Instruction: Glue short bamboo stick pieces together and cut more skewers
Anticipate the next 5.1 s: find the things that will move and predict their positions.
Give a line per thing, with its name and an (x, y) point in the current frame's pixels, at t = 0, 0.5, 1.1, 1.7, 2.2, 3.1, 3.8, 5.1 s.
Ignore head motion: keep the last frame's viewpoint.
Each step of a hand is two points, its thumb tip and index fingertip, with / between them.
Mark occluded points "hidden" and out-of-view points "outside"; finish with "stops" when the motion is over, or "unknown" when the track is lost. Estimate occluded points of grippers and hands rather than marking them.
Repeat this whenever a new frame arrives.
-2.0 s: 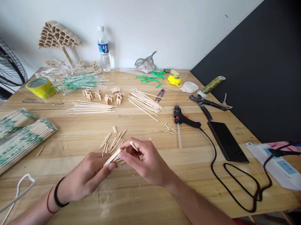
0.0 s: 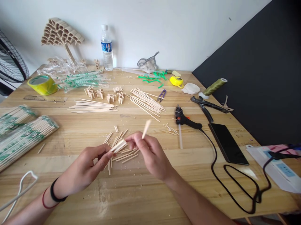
bunch of bamboo sticks: (116, 148) (118, 151) (118, 150) (119, 153) (110, 158) (102, 141) (101, 141) (102, 144)
long bamboo skewer: (145, 132) (155, 131) (152, 135) (147, 138) (139, 144) (123, 128) (121, 128) (123, 133)
black hot glue gun: (182, 118) (182, 118) (182, 118) (182, 118) (182, 118) (182, 118) (212, 101) (188, 111)
left hand: (115, 152)/(106, 166) (116, 159)/(119, 161) (116, 159)/(114, 170) (118, 160)/(112, 174) (115, 158)/(111, 166) (104, 145)/(101, 155) (103, 144)/(99, 154) (105, 146)/(103, 155)
right hand: (134, 134)/(128, 147) (150, 126)/(141, 138) (146, 129)/(136, 139) (133, 139)/(122, 145) (117, 156)/(117, 155) (197, 98)/(199, 94) (202, 108)/(197, 107) (201, 104)/(203, 102)

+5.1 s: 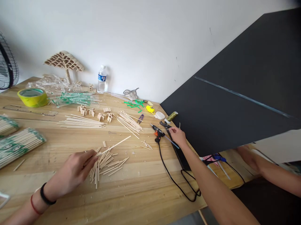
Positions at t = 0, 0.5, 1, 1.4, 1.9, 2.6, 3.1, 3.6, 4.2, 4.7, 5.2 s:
bunch of bamboo sticks: (95, 156) (97, 152) (93, 149) (85, 148) (92, 157) hidden hidden (96, 147) (97, 150) (97, 155) (98, 149)
long bamboo skewer: (114, 146) (113, 145) (110, 137) (107, 131) (118, 144) (120, 143) (116, 138) (117, 137) (123, 133) (123, 137) (119, 139)
gray and black cutting shears: (166, 125) (166, 125) (175, 116) (136, 132) (109, 158) (106, 161) (106, 156) (114, 147) (120, 144) (119, 148) (115, 151)
left hand: (99, 157)/(94, 167) (99, 156)/(95, 163) (97, 151)/(91, 166) (92, 148)/(90, 162) (97, 159)/(98, 167) (99, 160)/(97, 171) (100, 157)/(95, 169) (97, 150)/(90, 162) (98, 152)/(90, 166) (96, 158)/(95, 170) (99, 152)/(96, 163)
right hand: (167, 128)/(168, 126) (170, 127)/(171, 125) (174, 117)/(177, 115) (140, 133)/(139, 130) (116, 159)/(110, 147) (117, 160)/(110, 152) (114, 161)/(112, 156) (117, 152)/(119, 151) (120, 148)/(124, 151) (119, 151)/(125, 153) (117, 155)/(122, 156)

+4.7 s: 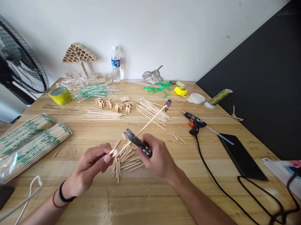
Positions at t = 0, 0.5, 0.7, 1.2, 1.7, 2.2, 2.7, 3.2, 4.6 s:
bunch of bamboo sticks: (111, 153) (113, 146) (107, 138) (85, 165) (85, 165) (85, 165) (85, 165) (104, 136) (115, 152)
long bamboo skewer: (142, 129) (138, 132) (135, 132) (123, 136) (122, 137) (114, 120) (136, 136) (132, 145) (133, 144)
gray and black cutting shears: (139, 143) (134, 146) (133, 146) (123, 158) (123, 160) (122, 152) (135, 140) (151, 134) (157, 136)
left hand: (110, 155)/(111, 167) (114, 148)/(113, 159) (108, 140)/(112, 138) (116, 162)/(125, 150) (116, 158)/(122, 153) (112, 146)/(115, 138) (117, 155)/(125, 156) (105, 137)/(101, 134) (118, 153)/(120, 152)
right hand: (139, 147)/(146, 150) (137, 150)/(142, 152) (137, 151)/(139, 150) (127, 164)/(127, 155) (127, 165)/(126, 158) (130, 158)/(131, 153) (130, 146)/(131, 150) (136, 137)/(136, 143) (139, 138)/(138, 143)

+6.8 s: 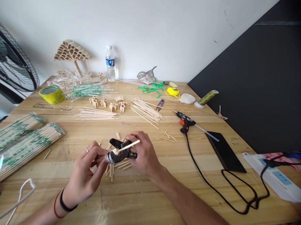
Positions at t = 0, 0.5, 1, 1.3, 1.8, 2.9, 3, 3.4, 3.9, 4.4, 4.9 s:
bunch of bamboo sticks: (103, 157) (99, 161) (105, 149) (107, 156) (109, 157) (113, 153) stops
long bamboo skewer: (123, 149) (122, 146) (120, 143) (129, 158) (130, 158) (130, 156) (131, 158) (132, 159) (131, 155) stops
gray and black cutting shears: (121, 152) (120, 150) (144, 141) (149, 137) (144, 142) (143, 143) (141, 147) (139, 147) (148, 144) (147, 145) (145, 141)
left hand: (105, 156)/(108, 161) (105, 155)/(105, 164) (101, 153)/(106, 154) (107, 156)/(115, 155) (110, 157)/(118, 157) (110, 156)/(119, 152) stops
right hand: (131, 149)/(123, 140) (130, 150)/(125, 146) (135, 142)/(133, 138) (130, 145)/(128, 148) (124, 157)/(122, 158) (125, 152)/(124, 155) (125, 153)/(125, 155) (126, 156)/(128, 157) (127, 150)/(125, 154) stops

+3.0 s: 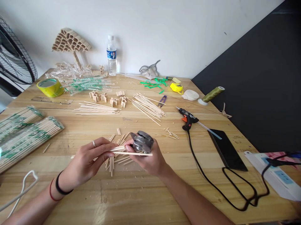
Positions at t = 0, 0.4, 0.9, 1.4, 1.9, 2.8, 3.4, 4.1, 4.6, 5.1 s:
bunch of bamboo sticks: (114, 149) (115, 148) (114, 149) (114, 149) (114, 150) (107, 146) (105, 146) (102, 150) (106, 153) (103, 154)
long bamboo skewer: (132, 154) (132, 154) (132, 151) (131, 151) (132, 152) (126, 141) (124, 140) (122, 145) (125, 149) (125, 144)
gray and black cutting shears: (142, 143) (140, 143) (150, 140) (149, 141) (147, 137) (153, 130) (152, 132) (122, 151) (121, 152) (122, 148)
left hand: (111, 152)/(120, 147) (112, 152)/(121, 147) (112, 152)/(119, 148) (111, 152)/(119, 147) (110, 153)/(119, 147) (109, 148)/(114, 148) (108, 146)/(109, 150) (104, 152)/(110, 152) (104, 156)/(113, 153) (106, 154)/(112, 155)
right hand: (126, 148)/(125, 150) (126, 151)/(128, 153) (128, 145)/(126, 149) (127, 145)/(127, 150) (126, 146)/(127, 151) (131, 143)/(131, 141) (131, 139)/(129, 139) (133, 148)/(122, 133) (131, 149)/(121, 134) (131, 145)/(127, 142)

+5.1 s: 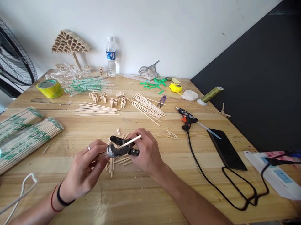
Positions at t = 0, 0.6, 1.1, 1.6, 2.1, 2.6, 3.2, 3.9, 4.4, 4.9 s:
bunch of bamboo sticks: (103, 154) (108, 148) (105, 155) (100, 159) (101, 159) (106, 144) (92, 134) (73, 157) stops
long bamboo skewer: (125, 144) (122, 137) (124, 147) (125, 150) (126, 150) (121, 136) (113, 143) (111, 143) (111, 141) (113, 134)
gray and black cutting shears: (121, 148) (123, 144) (121, 154) (120, 155) (121, 155) (122, 143) (119, 146) (117, 155) (116, 156) (118, 151)
left hand: (106, 154)/(112, 155) (108, 152)/(112, 149) (106, 158)/(112, 156) (106, 161)/(112, 159) (104, 159)/(112, 160) (106, 145)/(108, 149) (98, 131)/(92, 136) (110, 157)/(120, 145) (108, 157)/(118, 146) (108, 150)/(120, 141)
right hand: (131, 146)/(126, 143) (130, 148)/(128, 146) (130, 150)/(123, 140) (130, 149)/(127, 147) (130, 150)/(125, 145) (129, 148)/(129, 147) (123, 154)/(124, 155) (120, 161)/(120, 153) (118, 162)/(118, 155) (120, 156)/(121, 150)

